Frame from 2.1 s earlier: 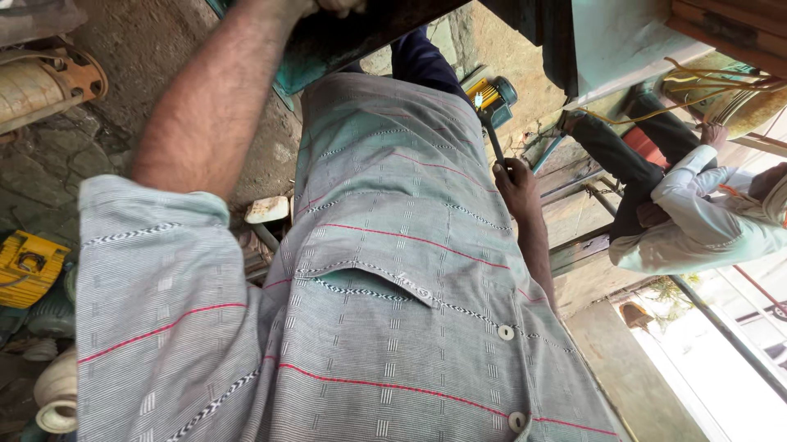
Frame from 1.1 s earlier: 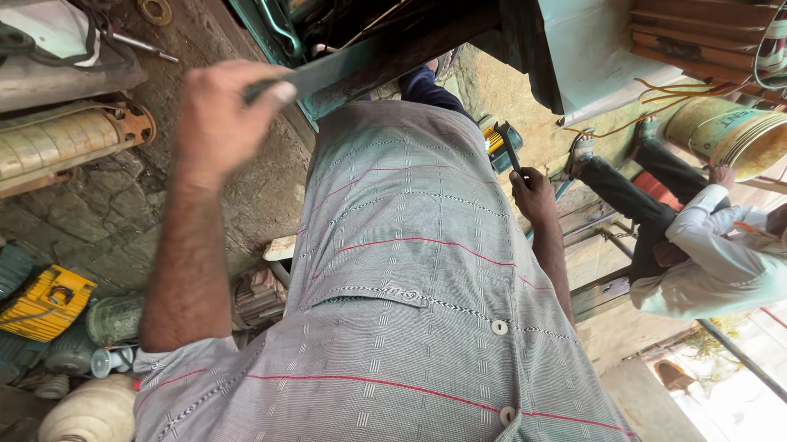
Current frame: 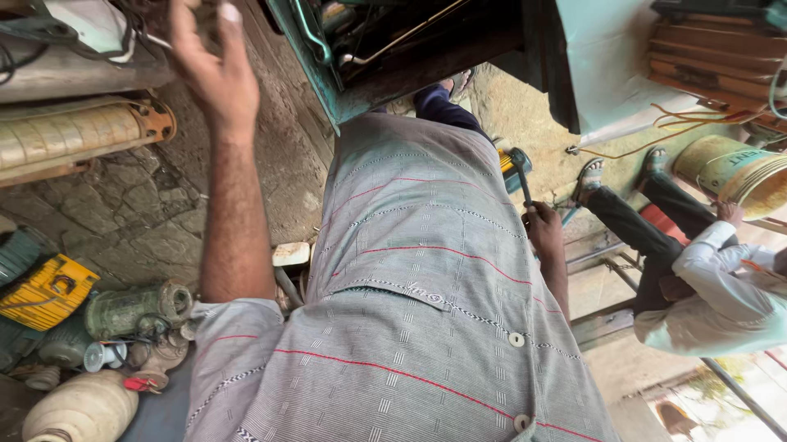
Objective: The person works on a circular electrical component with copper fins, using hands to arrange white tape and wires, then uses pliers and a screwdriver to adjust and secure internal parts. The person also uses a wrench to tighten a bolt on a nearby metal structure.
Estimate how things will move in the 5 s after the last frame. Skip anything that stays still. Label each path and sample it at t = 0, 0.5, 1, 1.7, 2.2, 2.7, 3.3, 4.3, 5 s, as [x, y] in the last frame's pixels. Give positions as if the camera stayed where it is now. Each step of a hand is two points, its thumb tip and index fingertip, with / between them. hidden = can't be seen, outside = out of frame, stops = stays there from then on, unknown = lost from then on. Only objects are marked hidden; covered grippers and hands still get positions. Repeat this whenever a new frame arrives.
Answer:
dark steel wrench: [523, 182] [558, 185] hidden hidden hidden hidden hidden hidden hidden
teal metal tool drawer: [381, 43] [319, 52] [373, 63] [633, 56] [633, 56] [633, 56] [544, 137] [450, 81] [428, 52]
left hand: [227, 9]/outside [223, 97]/[166, 74] [202, 99]/[144, 80] [220, 144]/[198, 146] [236, 116]/[218, 118] [278, 89]/[271, 80] [302, 65]/[320, 77] [375, 68]/[361, 64] [327, 135]/[332, 109]
right hand: [530, 202]/[525, 201] [565, 192]/[556, 186] [684, 129]/[677, 124] [527, 151]/[521, 151] [507, 188]/[503, 186] [520, 189]/[522, 179] [471, 190]/[478, 175] [409, 157]/[406, 148] [373, 204]/[380, 197]

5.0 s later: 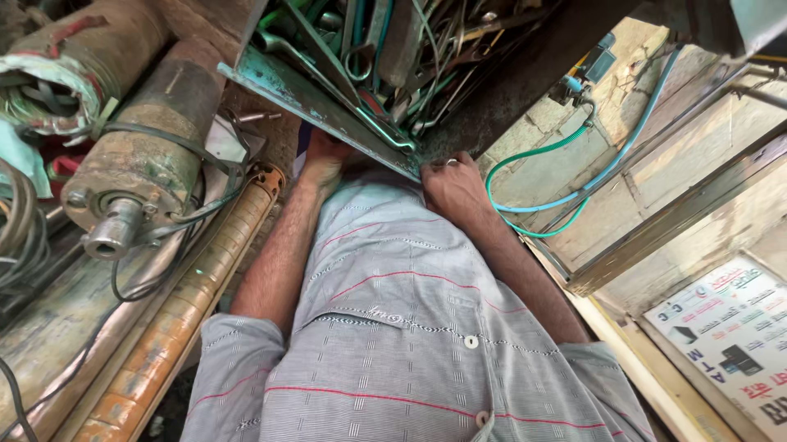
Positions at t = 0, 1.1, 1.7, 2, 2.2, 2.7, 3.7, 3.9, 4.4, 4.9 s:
teal metal tool drawer: [406, 74] [415, 97] [408, 99] [389, 105] [376, 98] [392, 101] [411, 97] [397, 86] [377, 97] [280, 93]
left hand: [362, 143]/[352, 116] [373, 152]/[355, 116] [375, 155]/[357, 122] [367, 152]/[349, 124] [366, 150]/[350, 122] [370, 155]/[369, 136] [364, 166]/[361, 149] [340, 160]/[340, 146] [342, 182]/[337, 151] [288, 192]/[276, 163]
right hand: [431, 188]/[433, 179] [414, 205]/[436, 185] unknown

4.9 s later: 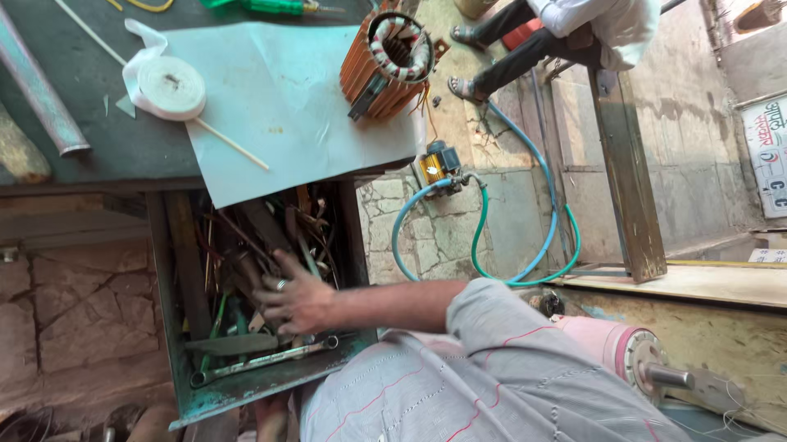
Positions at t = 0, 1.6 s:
right hand: [283, 332]/[266, 312] [357, 193]/[347, 168]

